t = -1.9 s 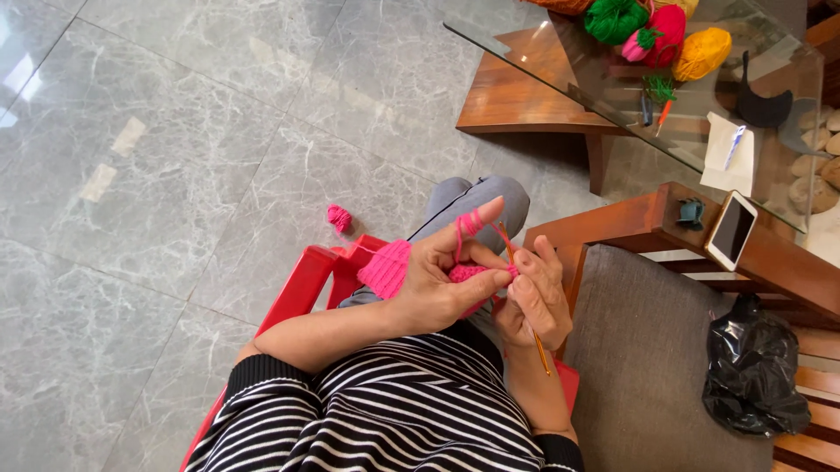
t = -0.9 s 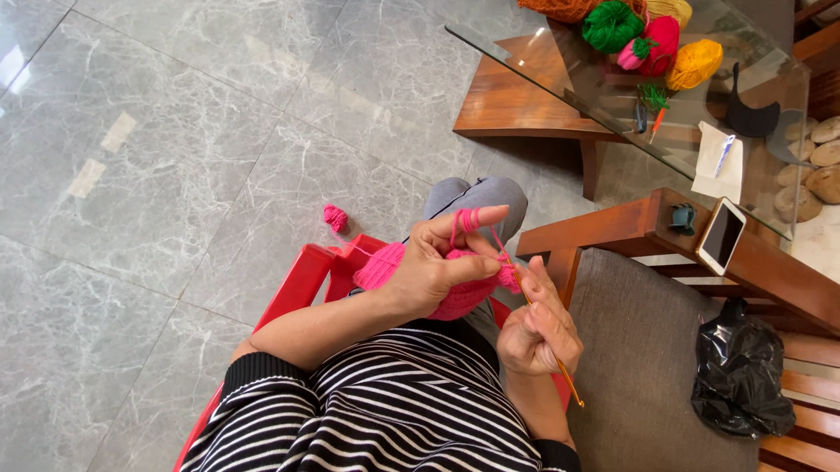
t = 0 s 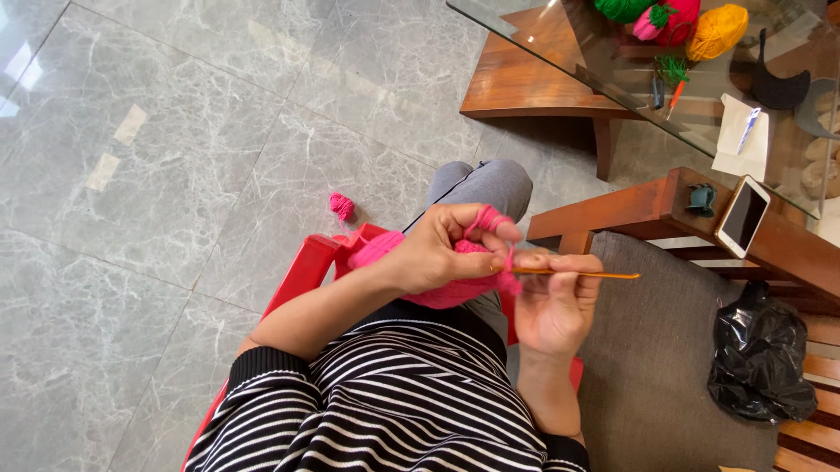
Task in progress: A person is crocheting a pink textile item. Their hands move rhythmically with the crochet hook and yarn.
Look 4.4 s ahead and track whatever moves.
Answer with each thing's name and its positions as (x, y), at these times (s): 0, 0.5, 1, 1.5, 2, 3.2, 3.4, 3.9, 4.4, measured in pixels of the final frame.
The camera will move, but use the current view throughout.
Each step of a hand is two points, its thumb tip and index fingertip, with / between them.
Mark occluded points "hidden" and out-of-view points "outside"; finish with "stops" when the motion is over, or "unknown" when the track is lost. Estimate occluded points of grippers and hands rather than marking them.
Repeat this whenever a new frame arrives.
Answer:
pink crochet piece: (436, 275) (469, 297) (458, 282) (440, 262) (418, 257) (424, 258) (424, 259) (421, 258) (401, 256)
orange-gold crochet hook: (567, 273) (557, 252) (608, 297) (599, 244) (591, 244) (573, 296) (587, 278) (580, 266) (513, 263)
left hand: (505, 267)/(517, 235) (490, 268)/(487, 261) (516, 317)/(497, 149) (527, 269)/(530, 147) (495, 251)/(504, 147) (492, 252)/(501, 141) (490, 245)/(502, 145) (498, 250)/(498, 143) (483, 247)/(487, 159)
right hand: (566, 275)/(554, 270) (558, 250)/(544, 252) (590, 290)/(593, 277) (614, 252)/(601, 240) (597, 245)/(582, 241) (569, 300)/(563, 283) (588, 282)/(581, 272) (578, 265)/(573, 259) (528, 241)/(521, 218)

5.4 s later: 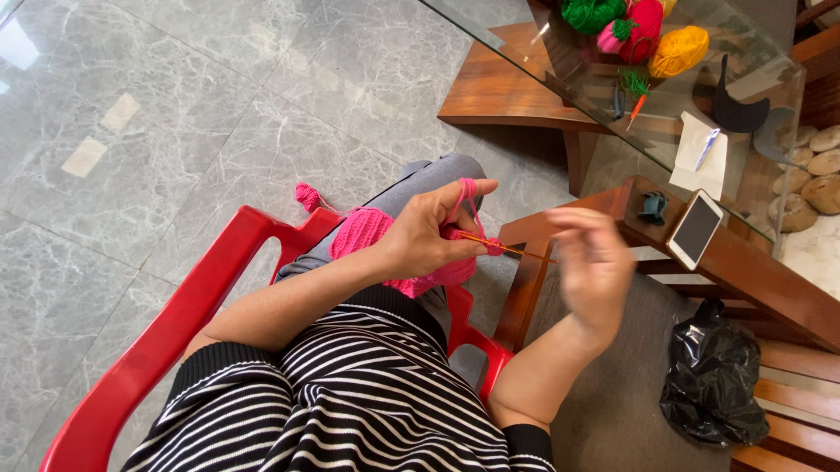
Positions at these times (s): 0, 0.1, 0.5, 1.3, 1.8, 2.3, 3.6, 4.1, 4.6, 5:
pink crochet piece: (404, 262) (406, 261) (409, 263) (394, 246) (414, 257) (418, 268) (439, 287) (415, 252) (424, 269) (420, 281)
orange-gold crochet hook: (509, 249) (507, 248) (502, 240) (497, 246) (556, 265) (562, 250) (565, 279) (526, 282) (564, 295) (580, 298)
left hand: (488, 251)/(498, 180) (487, 251)/(500, 183) (474, 243)/(481, 175) (484, 227)/(472, 152) (481, 237)/(478, 148) (478, 250)/(504, 186) (482, 282)/(520, 187) (513, 254)/(510, 159) (501, 255)/(507, 158) (481, 268)/(517, 213)
right hand: (561, 226)/(557, 226) (493, 243)/(503, 226) (621, 196)/(617, 213) (484, 232)/(487, 223) (540, 261)/(536, 252) (555, 251)/(547, 249) (572, 282)/(559, 276) (524, 271)/(525, 271) (549, 292)/(547, 275) (571, 296)/(561, 287)

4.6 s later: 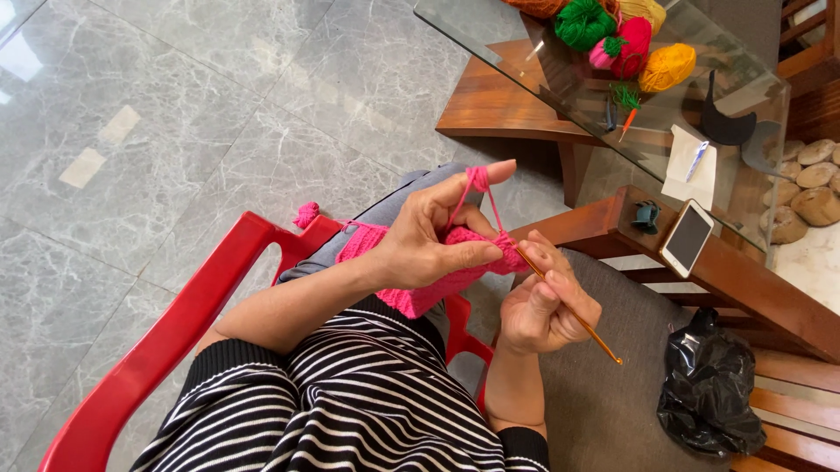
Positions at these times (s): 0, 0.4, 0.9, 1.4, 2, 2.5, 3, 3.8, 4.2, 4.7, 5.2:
pink crochet piece: (427, 273) (423, 283) (422, 291) (408, 262) (444, 286) (439, 274) (422, 271) (409, 264) (432, 274) (414, 275) (429, 269)
orange-gold crochet hook: (562, 298) (578, 300) (555, 274) (549, 269) (573, 266) (548, 302) (575, 265) (536, 310) (516, 291) (582, 289) (553, 278)
left hand: (501, 259)/(506, 166) (482, 271)/(516, 218) (465, 286)/(497, 256) (515, 258)/(522, 208) (480, 236)/(458, 244) (526, 277)/(538, 191) (497, 276)/(529, 207) (490, 247)/(507, 190) (509, 265)/(518, 197) (492, 261)/(504, 225) (515, 267)/(502, 139)
right hand: (548, 295)/(545, 278) (569, 298)/(559, 291) (562, 274)/(551, 273) (545, 268)/(537, 263) (574, 266)/(562, 267) (533, 275)/(552, 286) (576, 270)/(562, 265) (509, 283)/(509, 272) (506, 278)/(515, 275) (568, 283)/(569, 281) (545, 272)/(543, 268)

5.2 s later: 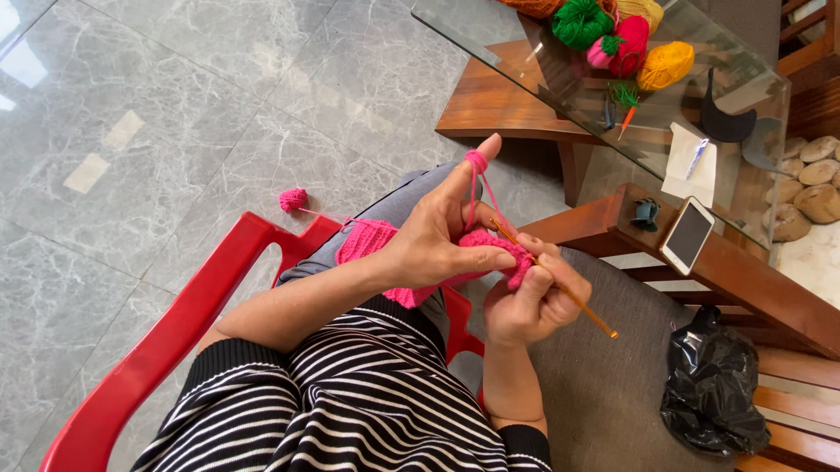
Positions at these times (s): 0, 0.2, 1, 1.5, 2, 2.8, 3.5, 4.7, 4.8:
pink crochet piece: (427, 269) (419, 265) (415, 270) (426, 279) (406, 256) (422, 284) (402, 255) (443, 267) (444, 270)
orange-gold crochet hook: (551, 277) (532, 277) (564, 299) (554, 273) (510, 278) (576, 298) (546, 273) (550, 280) (557, 265)
left hand: (512, 266)/(497, 139) (507, 256)/(489, 145) (488, 266)/(497, 150) (492, 279)/(521, 188) (499, 270)/(493, 154) (466, 282)/(514, 223) (503, 260)/(509, 189) (510, 261)/(518, 194) (508, 266)/(518, 196)
right hand: (542, 271)/(541, 267) (513, 264)/(518, 261) (556, 297)/(552, 288) (543, 272)/(541, 270) (499, 275)/(507, 269) (568, 300)/(562, 292) (545, 275)/(538, 269) (543, 270)/(549, 265) (557, 264)/(553, 259)

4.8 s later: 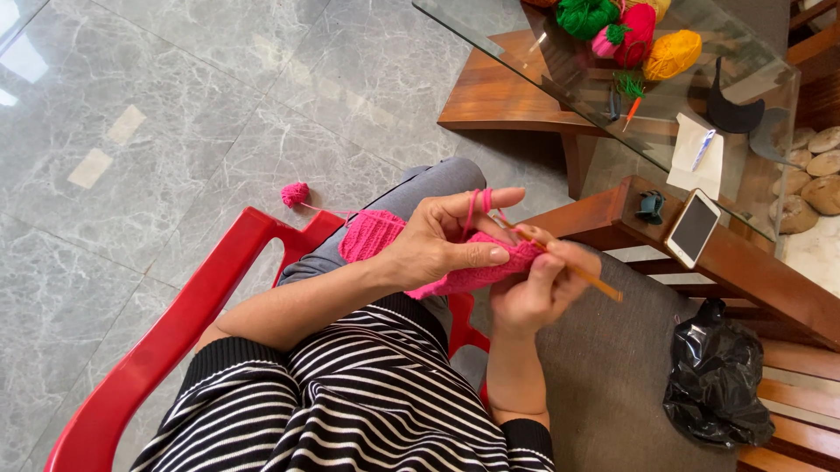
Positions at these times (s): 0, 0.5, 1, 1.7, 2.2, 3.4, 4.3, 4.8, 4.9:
pink crochet piece: (444, 265) (432, 260) (417, 262) (401, 254) (423, 256) (460, 300) (412, 255) (420, 278) (419, 277)
orange-gold crochet hook: (558, 258) (568, 250) (563, 264) (503, 274) (534, 296) (580, 282) (520, 267) (574, 292) (576, 290)
left hand: (508, 260)/(518, 189) (489, 263)/(511, 211) (467, 254)/(496, 217) (478, 231)/(485, 180) (482, 240)/(495, 193) (458, 225)/(460, 236) (501, 247)/(476, 133) (491, 257)/(495, 145) (488, 251)/(504, 153)
right hand: (558, 258)/(555, 252) (570, 246)/(562, 247) (551, 256)/(548, 263) (490, 259)/(490, 252) (521, 282)/(520, 274) (597, 280)/(584, 279) (511, 257)/(519, 254) (566, 285)/(560, 278) (566, 284)/(560, 279)

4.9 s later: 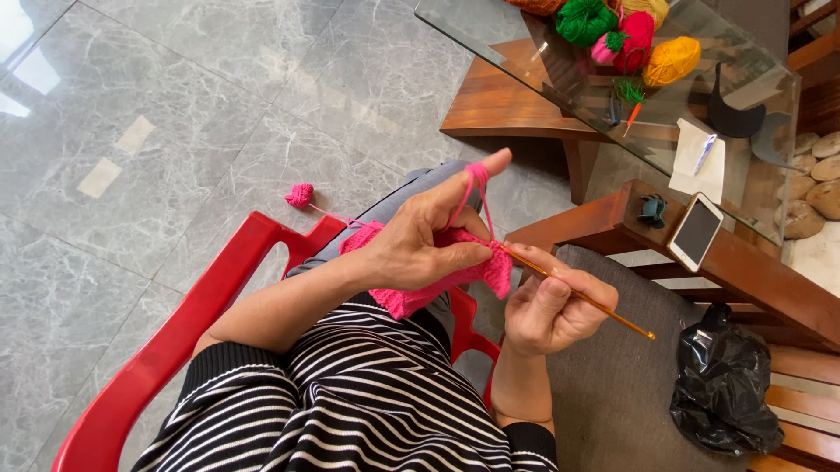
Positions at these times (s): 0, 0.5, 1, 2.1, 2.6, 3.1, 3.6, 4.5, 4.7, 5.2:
pink crochet piece: (423, 279) (426, 278) (423, 281) (408, 267) (450, 285) (470, 308) (451, 308) (442, 285) (440, 285) (431, 277)
orange-gold crochet hook: (577, 292) (543, 265) (522, 272) (560, 263) (578, 258) (607, 277) (568, 264) (598, 270) (604, 277) (570, 322)
small pink yarn ball: (299, 195) (299, 195) (299, 195) (299, 195) (299, 195) (313, 190) (315, 183) stops
left hand: (491, 254)/(506, 157) (500, 265)/(516, 177) (502, 263)/(506, 161) (501, 250)/(515, 207) (491, 273)/(516, 225) (452, 263)/(425, 291) (493, 288)/(518, 193) (523, 275)/(550, 213) (515, 275)/(543, 218) (517, 255)/(532, 225)
right hand: (567, 286)/(562, 282) (543, 263)/(538, 260) (509, 272)/(514, 264) (559, 266)/(547, 260) (584, 258)/(571, 259) (616, 282)/(597, 281) (570, 261)/(559, 265) (599, 271)/(590, 269) (597, 278)/(589, 275) (549, 300)/(551, 281)

